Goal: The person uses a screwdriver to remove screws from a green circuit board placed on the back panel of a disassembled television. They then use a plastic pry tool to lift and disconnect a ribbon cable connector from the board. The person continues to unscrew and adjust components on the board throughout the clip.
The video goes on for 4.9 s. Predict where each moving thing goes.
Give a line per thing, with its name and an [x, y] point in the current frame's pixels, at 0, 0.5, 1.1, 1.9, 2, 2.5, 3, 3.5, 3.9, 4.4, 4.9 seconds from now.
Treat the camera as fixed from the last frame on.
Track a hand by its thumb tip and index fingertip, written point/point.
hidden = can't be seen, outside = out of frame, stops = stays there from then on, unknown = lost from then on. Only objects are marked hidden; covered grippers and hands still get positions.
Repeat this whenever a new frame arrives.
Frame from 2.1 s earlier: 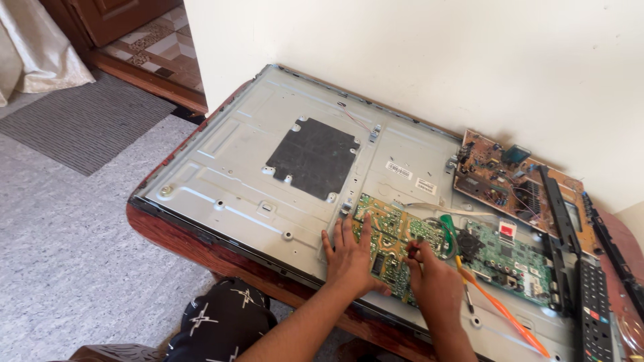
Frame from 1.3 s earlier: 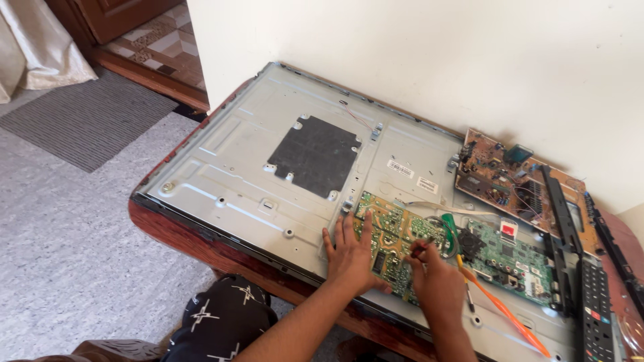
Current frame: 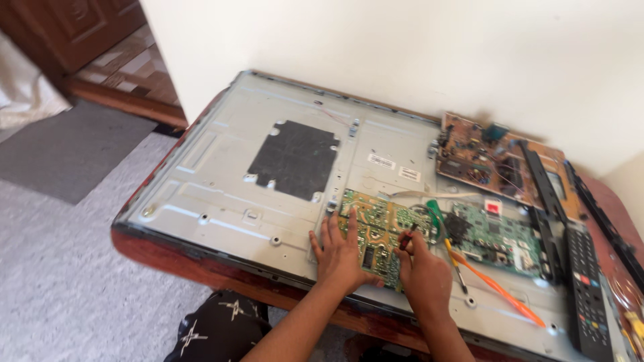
red and black screwdriver-like tool: [406, 240] [403, 242] [402, 241] [402, 242] [409, 243] [467, 241] [432, 241] [399, 239] [401, 238] [406, 240] [429, 244]
right hand: [398, 251]/[406, 242] [395, 251]/[403, 240] [396, 250]/[405, 239] [394, 251]/[405, 239] [398, 245]/[407, 236] [431, 247]/[448, 232] [414, 248]/[426, 239] [394, 251]/[402, 241] [393, 250]/[403, 242] [396, 254]/[407, 242] [419, 253]/[421, 244]

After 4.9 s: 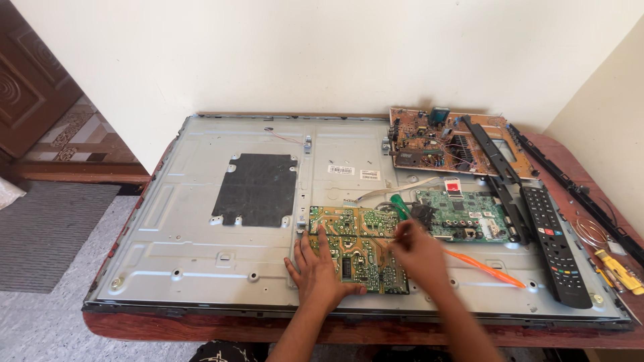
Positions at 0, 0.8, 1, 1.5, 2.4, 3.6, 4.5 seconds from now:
red and black screwdriver-like tool: [401, 234] [471, 253] [465, 248] [456, 253] [440, 260] [426, 255] [418, 234]
orange toothbrush: [475, 263] [466, 260] [458, 261] [415, 282] [420, 264] [425, 267] [431, 284]
right hand: [394, 246]/[394, 237] [465, 269]/[466, 253] [451, 259]/[446, 249] [417, 283]/[407, 278] [425, 269]/[419, 267] [414, 259]/[421, 251] [404, 239]/[399, 230]

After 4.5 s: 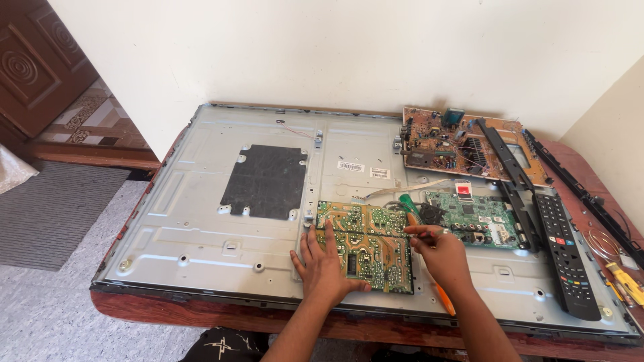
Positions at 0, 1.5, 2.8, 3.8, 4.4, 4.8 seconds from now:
red and black screwdriver-like tool: [427, 234] [415, 226] stops

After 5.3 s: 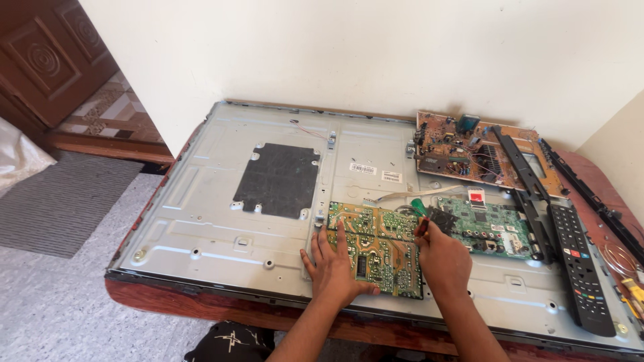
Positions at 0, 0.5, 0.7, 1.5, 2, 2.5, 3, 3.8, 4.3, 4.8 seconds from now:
red and black screwdriver-like tool: [423, 227] [423, 231] [422, 229] [423, 228] [421, 230] [419, 230] [419, 236] [418, 248] [425, 237] [424, 224]

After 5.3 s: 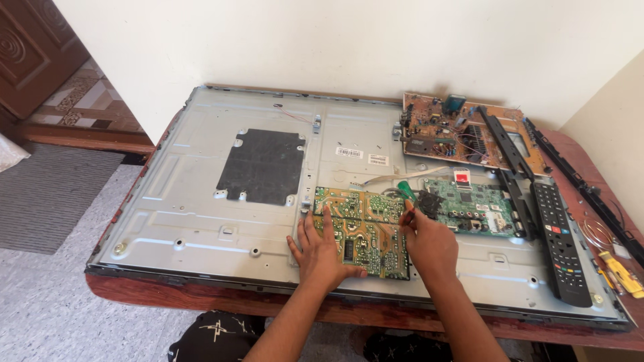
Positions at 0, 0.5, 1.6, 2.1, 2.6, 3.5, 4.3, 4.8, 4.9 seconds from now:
red and black screwdriver-like tool: [409, 217] [405, 220] [424, 211] [416, 213] [465, 209] hidden [468, 260] stops
orange toothbrush: hidden hidden [423, 262] [423, 262] [423, 262] [440, 244] [458, 259] [440, 263] [451, 261]
right hand: [404, 227]/[404, 221] [403, 230]/[404, 226] [409, 226]/[408, 216] [405, 223]/[406, 218] [447, 221]/[451, 219] [433, 250]/[435, 235] [455, 268]/[454, 257] [450, 266]/[444, 257] [453, 269]/[450, 259]

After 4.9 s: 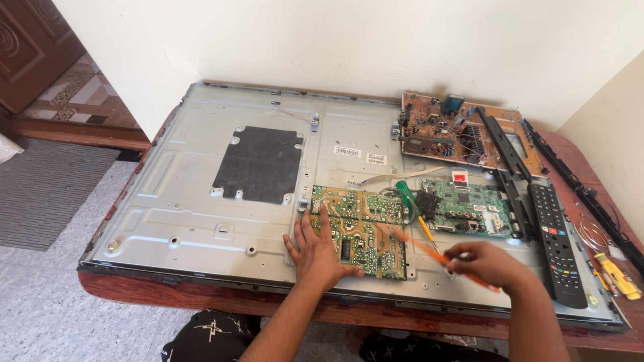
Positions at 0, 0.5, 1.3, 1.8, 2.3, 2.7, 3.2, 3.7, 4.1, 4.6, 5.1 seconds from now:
red and black screwdriver-like tool: [463, 258] [483, 239] [421, 215] [378, 198] [370, 204] [372, 202] [373, 203] [368, 202] [369, 199] [356, 200] [347, 197]
orange toothbrush: [448, 262] [471, 245] [433, 245] stops
left hand: [363, 277]/[319, 205] [364, 278]/[319, 204] [363, 279]/[320, 206] [364, 278]/[318, 205] [362, 277]/[319, 206] [363, 275]/[319, 204] [363, 275]/[320, 203] [363, 274]/[319, 202] [362, 272]/[319, 200] [351, 272]/[314, 203] [354, 267]/[316, 194]
right hand: [450, 270]/[447, 260] [472, 254]/[477, 245] [451, 213]/[443, 217] [365, 207]/[367, 200] [363, 214]/[369, 208] [362, 213]/[363, 206] [363, 215]/[363, 209] [362, 213]/[363, 206] [362, 212]/[363, 205] [351, 212]/[351, 207] [347, 207]/[345, 202]

